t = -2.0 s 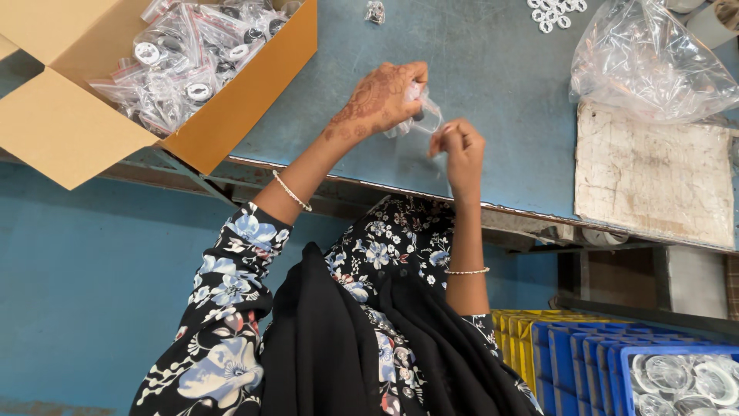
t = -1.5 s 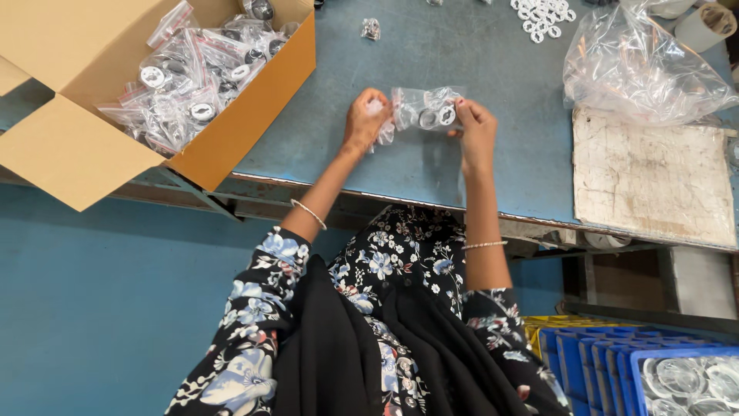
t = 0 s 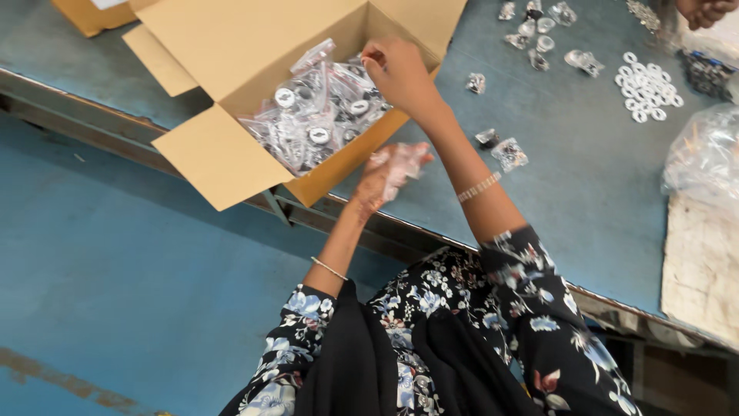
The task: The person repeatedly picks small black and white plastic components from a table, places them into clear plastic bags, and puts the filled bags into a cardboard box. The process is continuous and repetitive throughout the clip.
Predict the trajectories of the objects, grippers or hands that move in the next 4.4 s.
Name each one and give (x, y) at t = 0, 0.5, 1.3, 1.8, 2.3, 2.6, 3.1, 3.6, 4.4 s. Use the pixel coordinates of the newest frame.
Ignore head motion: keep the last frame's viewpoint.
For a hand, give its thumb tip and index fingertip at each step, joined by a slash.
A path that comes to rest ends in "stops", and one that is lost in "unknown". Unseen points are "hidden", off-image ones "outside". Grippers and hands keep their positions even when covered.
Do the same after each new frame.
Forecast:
bunch of crumpled empty zip bags: (401, 166) (389, 176) (446, 208) (447, 210) (454, 216) (458, 211) (466, 206) (466, 202) (473, 200)
small clear zip bag: hidden (372, 52) (477, 192) (463, 207) (474, 200) (476, 192) (478, 201) (481, 204) (490, 196)
left hand: (402, 150)/(416, 150) (392, 152)/(399, 147) (469, 205)/(463, 199) (467, 206)/(462, 204) (475, 206)/(469, 200) (477, 203)/(469, 200) (491, 198)/(477, 195) (492, 187)/(485, 198) (496, 180)/(499, 189)
right hand: (367, 64)/(371, 59) (393, 38)/(392, 39) (493, 196)/(491, 195) (479, 198)/(472, 203) (489, 201)/(482, 202) (488, 200)/(481, 197) (493, 198)/(485, 200) (500, 198)/(496, 199) (511, 190)/(505, 201)

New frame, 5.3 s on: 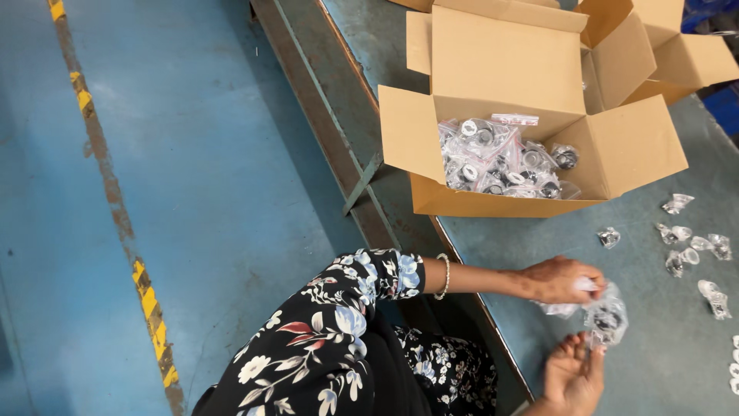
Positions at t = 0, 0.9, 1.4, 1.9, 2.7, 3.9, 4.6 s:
bunch of crumpled empty zip bags: (568, 298) (533, 306) (533, 292) (489, 242) (489, 243) (518, 295) (512, 298)
small clear zip bag: (604, 315) (622, 321) (640, 314) hidden hidden hidden hidden
small clear zip bag: hidden hidden hidden hidden (560, 185) (545, 333) (546, 302)
left hand: (588, 302)/(598, 294) (550, 303)/(551, 303) (558, 292)/(559, 276) (512, 242)/(515, 239) (519, 247)/(507, 249) (546, 319)/(542, 312) (537, 314)/(533, 302)
right hand: (603, 349)/(592, 343) (660, 341)/(659, 339) (682, 341)/(676, 337) (560, 213)/(561, 211) (595, 197)/(607, 183) (560, 334)/(565, 325) (556, 310)/(545, 310)

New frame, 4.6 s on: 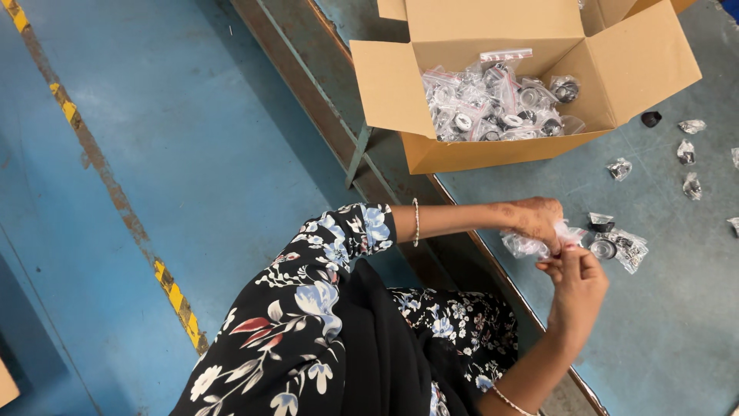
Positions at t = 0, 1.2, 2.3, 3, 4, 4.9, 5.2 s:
bunch of crumpled empty zip bags: (528, 242) (583, 221) (569, 247) (546, 207) (517, 181) stops
small clear zip bag: (563, 240) (614, 243) (676, 261) (607, 205) (554, 176) stops
small packets of metal parts: (628, 250) (628, 250) (628, 250) (628, 250) (628, 250) (628, 250) (626, 232)
left hand: (555, 253)/(551, 242) (607, 224)/(605, 212) (589, 246)/(589, 237) (575, 201)/(575, 200) (534, 173)/(537, 169) stops
right hand: (575, 246)/(563, 248) (594, 274)/(581, 255) (724, 268)/(717, 266) (589, 234)/(586, 223) (619, 235)/(626, 233) (629, 236)/(630, 230) (615, 249)/(617, 221)

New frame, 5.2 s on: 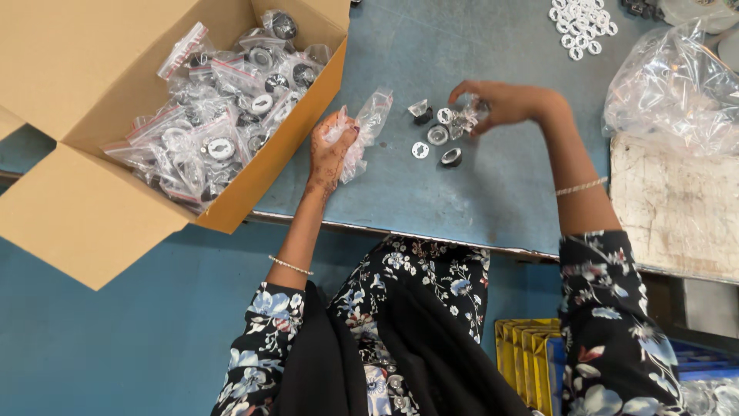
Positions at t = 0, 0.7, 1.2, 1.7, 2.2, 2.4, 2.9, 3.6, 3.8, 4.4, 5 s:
white plastic disc: (420, 150) (420, 150) (420, 150) (420, 150) (420, 150) (420, 154) (459, 136) (533, 84) (558, 66) stops
white plastic disc: (445, 116) (445, 116) (445, 116) (445, 116) (447, 135) (452, 131) (463, 122) hidden hidden hidden hidden
white plastic disc: (471, 125) (471, 125) (471, 125) (471, 125) (478, 129) (481, 130) (490, 135) hidden hidden hidden hidden
small packets of metal parts: (465, 118) (477, 53) outside hidden hidden hidden hidden hidden hidden hidden hidden
right hand: (472, 131)/(454, 102) (481, 45)/(478, 33) outside (485, 32)/(471, 30) (457, 151)/(443, 143) (436, 164)/(425, 157) (469, 146)/(459, 140) (530, 45)/(527, 18) (460, 112)/(431, 89) (437, 124)/(435, 108) (427, 129)/(433, 119)

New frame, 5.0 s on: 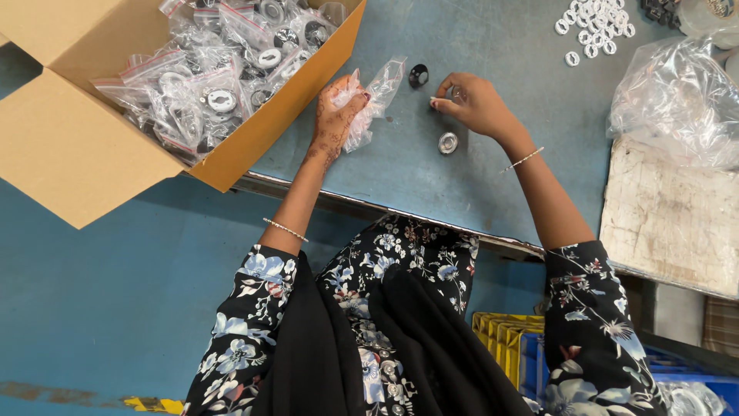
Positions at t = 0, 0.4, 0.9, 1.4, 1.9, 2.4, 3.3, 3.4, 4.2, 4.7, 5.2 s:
bunch of crumpled empty zip bags: (356, 110) (357, 113) (356, 113) (357, 112) (356, 112) (358, 114) (423, 157) (424, 158) (419, 157) (421, 152) (477, 96)
black plastic knob: (439, 104) (451, 110) (451, 109) (451, 115) stops
black plastic knob: (448, 143) (448, 143) (448, 143) (448, 143) (451, 142) (452, 149) (450, 149) (451, 147) (451, 150) (455, 151) (499, 163)
clear plastic cap: (454, 94) (465, 109) (467, 108) (489, 109) stops
clear plastic cap: hidden hidden hidden hidden hidden hidden hidden hidden hidden (449, 140) (493, 77)
left hand: (364, 102)/(363, 92) (365, 102)/(363, 91) (363, 101)/(362, 90) (363, 100)/(361, 88) (362, 101)/(361, 87) (363, 103)/(361, 88) (450, 160)/(443, 143) (452, 160)/(441, 143) (445, 155)/(444, 147) (447, 150)/(452, 136) (483, 80)/(482, 71)
right hand: (436, 108)/(443, 98) (445, 128)/(457, 110) (445, 125)/(468, 101) (476, 111)/(480, 91) (449, 156)/(458, 129) (447, 164)/(461, 139) (445, 166)/(457, 138) (445, 166)/(456, 138) (444, 164)/(456, 137) (462, 151)/(463, 139) (509, 148)/(504, 146)

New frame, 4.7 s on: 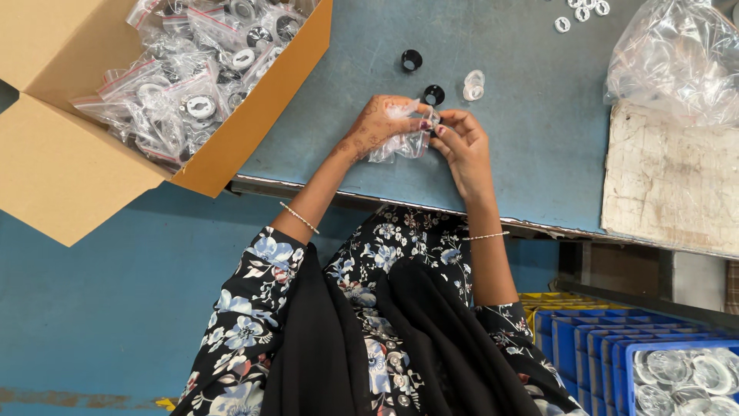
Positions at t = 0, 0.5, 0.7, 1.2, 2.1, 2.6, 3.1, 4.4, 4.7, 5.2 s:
bunch of crumpled empty zip bags: (400, 132) (455, 68) (466, 56) (288, 147) (298, 157) (302, 154) (302, 154) (609, 3) (638, 3) (616, 54)
black plastic knob: (411, 60) (411, 60) (411, 60) (383, 16) hidden hidden hidden hidden hidden hidden
black plastic knob: (436, 127) (486, 135) (485, 129) hidden hidden hidden hidden hidden hidden hidden
clear plastic cap: (473, 86) (473, 86) (473, 86) (473, 86) (454, 53) outside hidden hidden hidden hidden
clear plastic cap: (427, 117) (469, 46) (466, 50) (461, 59) hidden hidden hidden hidden hidden hidden
large clear plastic bag: (674, 64) (674, 64) (674, 64) (674, 64) (674, 64) (674, 64) hidden outside (712, 62) (701, 88)
left hand: (425, 126)/(430, 112) (458, 50)/(457, 42) (472, 45)/(472, 23) (294, 124)/(287, 122) (305, 156)/(302, 139) (304, 159)/(300, 138) (308, 154)/(301, 141) outside outside (625, 37)/(614, 29)
right hand: (441, 126)/(441, 114) (491, 118)/(486, 117) (475, 114)/(477, 110) (372, 30)/(393, 7) (437, 38)/(445, 35) outside unknown

